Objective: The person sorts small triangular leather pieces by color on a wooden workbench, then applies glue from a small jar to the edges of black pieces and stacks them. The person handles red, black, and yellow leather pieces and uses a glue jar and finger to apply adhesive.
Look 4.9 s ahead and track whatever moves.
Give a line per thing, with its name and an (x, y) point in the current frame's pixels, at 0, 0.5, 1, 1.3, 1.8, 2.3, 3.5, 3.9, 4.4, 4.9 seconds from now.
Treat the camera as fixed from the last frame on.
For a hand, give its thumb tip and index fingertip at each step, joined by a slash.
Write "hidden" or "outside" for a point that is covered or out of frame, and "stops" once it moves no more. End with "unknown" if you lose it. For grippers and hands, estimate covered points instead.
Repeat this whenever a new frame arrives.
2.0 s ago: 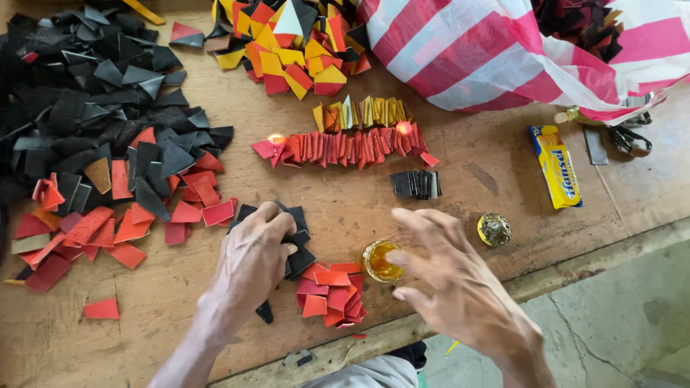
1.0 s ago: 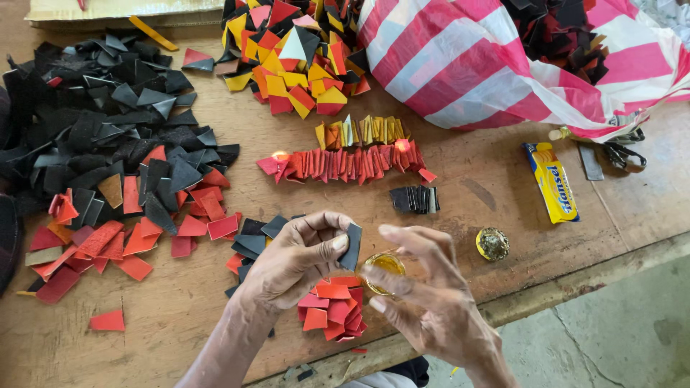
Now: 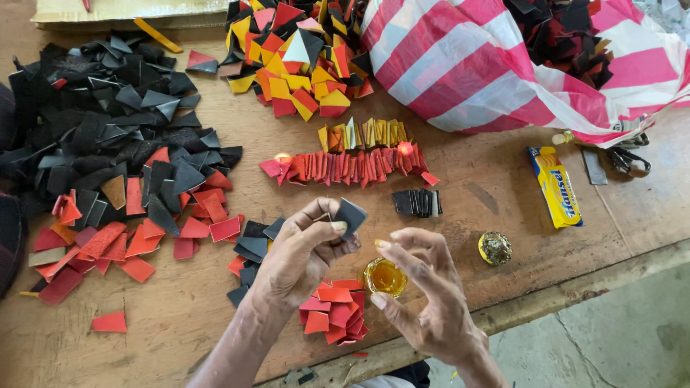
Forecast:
small black leather piece: (349, 218) (362, 236) (354, 227) (360, 237) (377, 224) (390, 207) (395, 203) stops
small black leather piece: hidden hidden hidden hidden hidden hidden hidden (290, 236) (332, 233) (358, 257)
left hand: (340, 224)/(344, 209) (353, 235)/(358, 217) (348, 229)/(353, 209) (352, 237)/(358, 215) (364, 229)/(371, 220) (374, 216)/(382, 209) (292, 245)/(288, 219) (293, 241)/(293, 226) (323, 239)/(326, 224) (347, 250)/(361, 238)
right hand: (375, 297)/(381, 248) (369, 283)/(381, 223) (374, 289)/(355, 265) (381, 257)/(376, 222) (426, 283)/(426, 262) (423, 292)/(423, 268) (391, 303)/(398, 232) (381, 295)/(384, 267) (411, 318)/(400, 278) (375, 325)/(387, 252)

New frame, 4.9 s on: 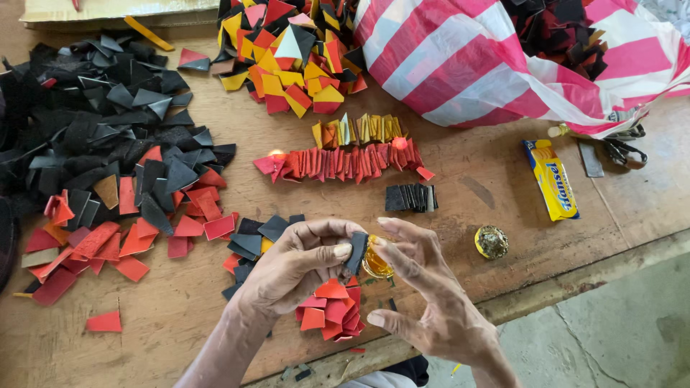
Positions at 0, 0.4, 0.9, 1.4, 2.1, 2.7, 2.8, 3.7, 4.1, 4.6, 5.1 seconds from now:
small black leather piece: (355, 253) (358, 253) (348, 241) (355, 245) (350, 234) (353, 241) (353, 242) (350, 222) (350, 226) (350, 230) (344, 229)
left hand: (343, 247)/(357, 234) (346, 248)/(362, 234) (337, 236)/(351, 219) (342, 241)/(357, 223) (344, 238)/(350, 221) (343, 242)/(352, 227) (344, 244)/(355, 229) (340, 219)/(340, 203) (343, 225)/(346, 209) (341, 230)/(345, 211) (336, 228)/(340, 212)
right hand: (371, 321)/(382, 247) (368, 309)/(376, 249) (362, 311)/(350, 283) (364, 279)/(365, 230) (376, 283)/(383, 228) (371, 281)/(372, 240) (366, 280)/(369, 236) (364, 286)/(375, 230) (371, 264)/(367, 233) (364, 279)/(358, 246) (361, 273)/(354, 237)

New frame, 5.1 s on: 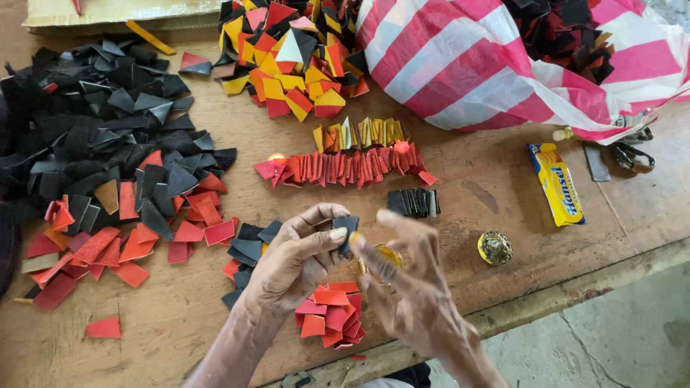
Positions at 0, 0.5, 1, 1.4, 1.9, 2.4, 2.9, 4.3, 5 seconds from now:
small black leather piece: (345, 234) (386, 210) (388, 208) stops
small black leather piece: hidden hidden hidden hidden (299, 231) (334, 246) (349, 260) (355, 232) (362, 238)
left hand: (337, 233)/(342, 216) (373, 223)/(378, 214) (364, 229)/(380, 218) (320, 209)/(343, 196) (303, 245)/(302, 218) (329, 241)/(334, 224) (343, 253)/(344, 238) (344, 232)/(344, 214) (352, 234)/(363, 222)
right hand: (362, 278)/(355, 242) (399, 321)/(389, 299) (409, 315)/(410, 279) (386, 318)/(377, 268) (401, 306)/(393, 264) (402, 311)/(407, 272) (362, 317)/(364, 254) (387, 302)/(384, 249) (374, 280)/(380, 228)

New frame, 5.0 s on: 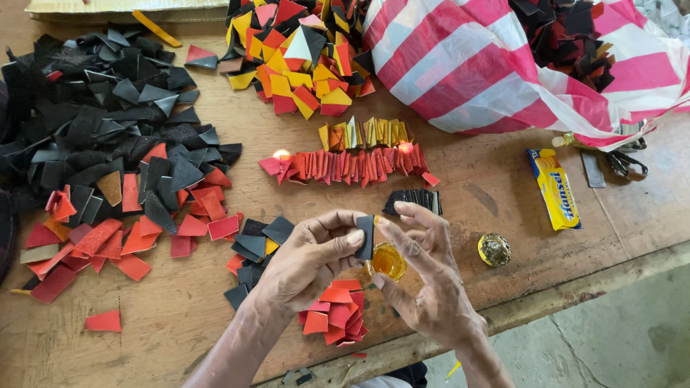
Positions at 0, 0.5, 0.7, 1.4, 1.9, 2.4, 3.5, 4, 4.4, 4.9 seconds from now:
small black leather piece: (364, 237) (360, 233) (355, 233) (353, 238) (382, 217) (387, 210) (390, 205) stops
small black leather piece: hidden hidden hidden hidden hidden hidden hidden (282, 231) (313, 240) (345, 261)
left hand: (354, 233)/(365, 221) (349, 230)/(359, 220) (348, 230)/(357, 218) (345, 232)/(354, 220) (367, 224)/(375, 217) (366, 224)/(380, 218) (310, 193)/(309, 186) (288, 234)/(279, 214) (309, 238)/(313, 218) (336, 257)/(344, 236)
right hand: (375, 279)/(383, 227) (375, 279)/(363, 249) (377, 289)/(358, 261) (375, 277)/(356, 251) (410, 310)/(398, 293) (428, 299)/(421, 281) (404, 308)/(402, 254) (383, 307)/(380, 260) (404, 310)/(400, 270) (368, 331)/(371, 259)

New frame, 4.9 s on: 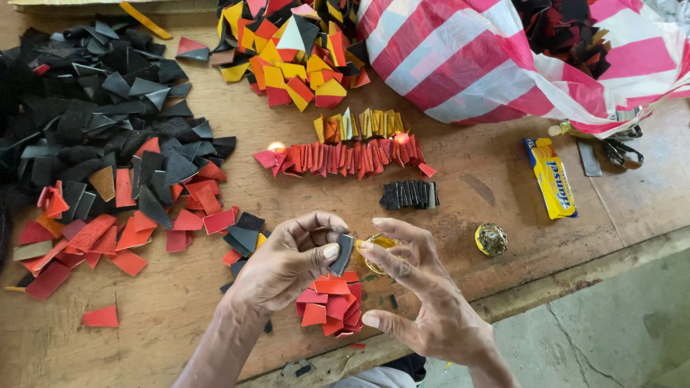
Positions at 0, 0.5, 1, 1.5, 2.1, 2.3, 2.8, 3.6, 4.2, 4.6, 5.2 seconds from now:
small black leather piece: (342, 254) (344, 251) (332, 222) (351, 229) (351, 234) (347, 231) (354, 203) (384, 200) stops
small black leather piece: hidden hidden hidden hidden hidden hidden hidden (302, 269) (302, 269) (293, 254) (339, 246)
left hand: (333, 250)/(341, 229) (335, 247)/(342, 226) (325, 227)/(331, 200) (338, 228)/(343, 204) (343, 231)/(347, 210) (340, 228)/(343, 207) (342, 214)/(344, 204) (356, 215)/(371, 206) (301, 278)/(303, 248) (290, 249)/(293, 230) (333, 247)/(334, 225)
right hand: (366, 323)/(368, 251) (362, 331)/(356, 279) (368, 314)/(365, 275) (361, 297)/(371, 233) (369, 285)/(375, 236) (363, 291)/(364, 249) (411, 292)/(411, 265) (425, 291)/(431, 257) (402, 309)/(394, 254) (378, 292)/(379, 258) (389, 295)/(385, 252)

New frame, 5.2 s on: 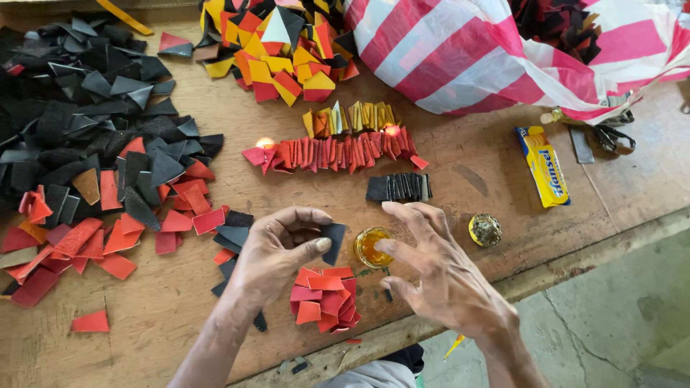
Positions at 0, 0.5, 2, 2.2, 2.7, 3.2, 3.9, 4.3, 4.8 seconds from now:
small black leather piece: (332, 242) (345, 244) (327, 239) (313, 233) (301, 211) (346, 235) (343, 226) (341, 224) (356, 203)
left hand: (327, 243)/(328, 221) (336, 240)/(342, 220) (319, 239)/(327, 202) (299, 239)/(308, 203) (294, 218)/(293, 195) (334, 230)/(347, 215) (331, 224)/(343, 209) (330, 223)/(343, 207) (340, 213)/(349, 201)
right hand: (385, 289)/(379, 247) (373, 291)/(368, 239) (394, 281)/(386, 239) (382, 286)/(371, 244) (402, 293)/(405, 260) (362, 296)/(367, 222) (361, 275)/(356, 237) (358, 279)/(342, 260) (425, 233)/(441, 188)

